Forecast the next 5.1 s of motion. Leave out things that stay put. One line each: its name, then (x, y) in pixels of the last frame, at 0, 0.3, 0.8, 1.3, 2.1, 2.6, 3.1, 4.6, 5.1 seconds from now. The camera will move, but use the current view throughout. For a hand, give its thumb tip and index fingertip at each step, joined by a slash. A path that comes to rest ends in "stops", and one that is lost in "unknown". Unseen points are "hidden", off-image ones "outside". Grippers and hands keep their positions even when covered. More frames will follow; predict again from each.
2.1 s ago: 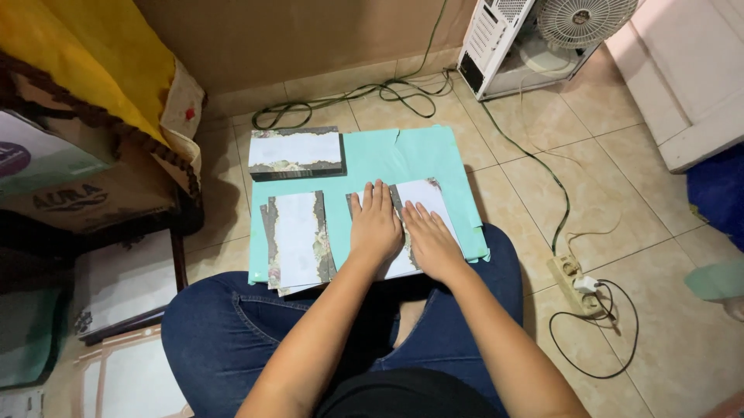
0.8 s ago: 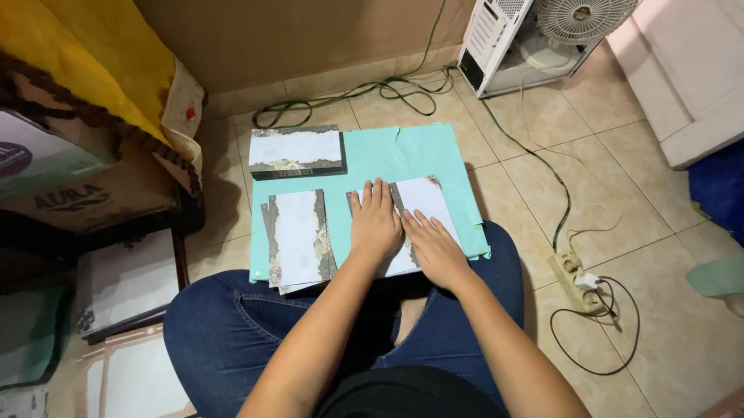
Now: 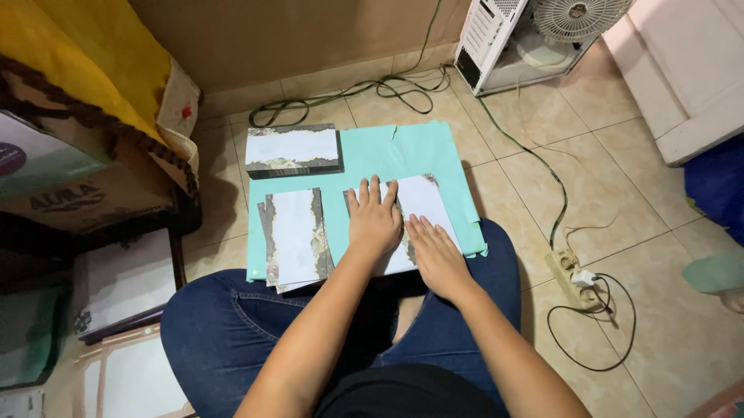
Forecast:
left hand: (394, 207)/(393, 183) (393, 206)/(390, 183) (390, 209)/(386, 183) (391, 207)/(386, 183) (390, 207)/(384, 183) (397, 207)/(395, 184) (390, 205)/(382, 182) (415, 267)/(412, 242) (390, 265)/(415, 234)
right hand: (419, 248)/(406, 223) (407, 213)/(397, 191) (417, 239)/(406, 216) (406, 208)/(392, 187) (407, 212)/(389, 188) (408, 216)/(398, 192) (415, 238)/(405, 213) (414, 192)/(408, 172) (412, 192)/(409, 175)

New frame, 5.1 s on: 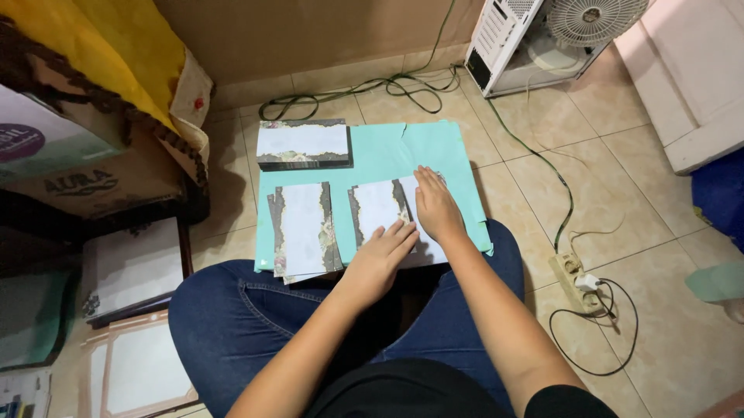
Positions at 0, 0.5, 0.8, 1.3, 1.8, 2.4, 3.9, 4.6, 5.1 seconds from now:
white card with grey floral border: (379, 218) (306, 228) stops
white card with grey floral border: hidden (403, 219) (403, 219) (403, 219) (410, 214) (401, 216) (381, 222) stops
left hand: (394, 259)/(421, 229) (335, 290)/(350, 260) (404, 246)/(411, 213) (418, 231)/(408, 200) (418, 231)/(408, 200) (415, 211)/(410, 199) (399, 208)/(396, 184) stops
right hand: (418, 188)/(416, 172) (415, 193)/(416, 174) (420, 196)/(423, 190) (430, 218)/(437, 199) (450, 217)/(457, 209) (427, 227)/(416, 213) (412, 217)/(404, 192) (412, 204)/(392, 181) (415, 210)/(401, 187)

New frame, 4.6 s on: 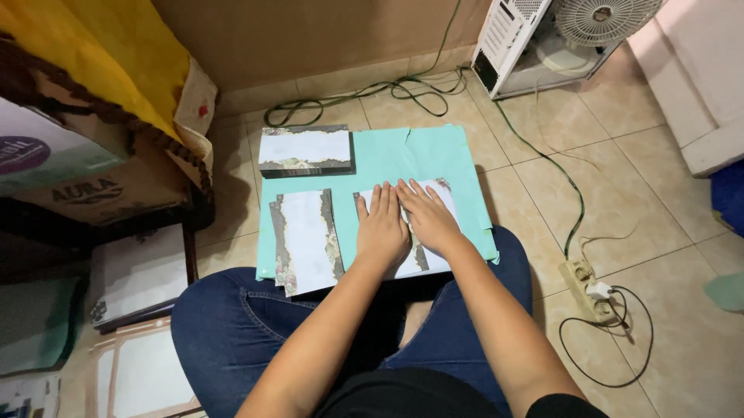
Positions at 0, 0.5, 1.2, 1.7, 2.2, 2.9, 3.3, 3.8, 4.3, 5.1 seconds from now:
right hand: (416, 212)/(396, 188) (419, 218)/(405, 194) (423, 239)/(414, 213) (419, 231)/(411, 208) (416, 217)/(408, 193) (415, 216)/(399, 191) (424, 238)/(406, 213) (411, 210)/(403, 186) (420, 236)/(412, 212) (414, 225)/(405, 201)

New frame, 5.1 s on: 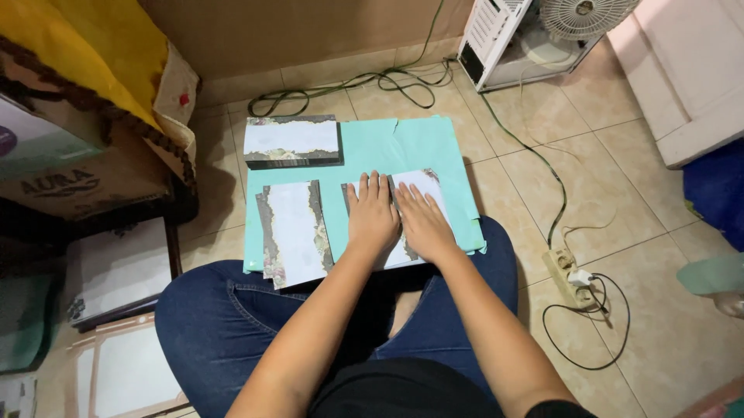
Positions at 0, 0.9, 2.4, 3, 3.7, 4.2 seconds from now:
white card with grey floral border: (372, 223) (374, 222) (378, 212) (372, 214) (297, 231) (297, 231)
left hand: (390, 202)/(384, 177) (388, 206)/(380, 176) (411, 248)/(416, 220) (381, 260)/(404, 226) (392, 255)/(398, 228) (413, 238)/(405, 206)
right hand: (406, 215)/(396, 191) (403, 197)/(386, 175) (423, 225)/(419, 207) (425, 227)/(419, 211) (417, 230)/(418, 211) (429, 233)/(436, 214)

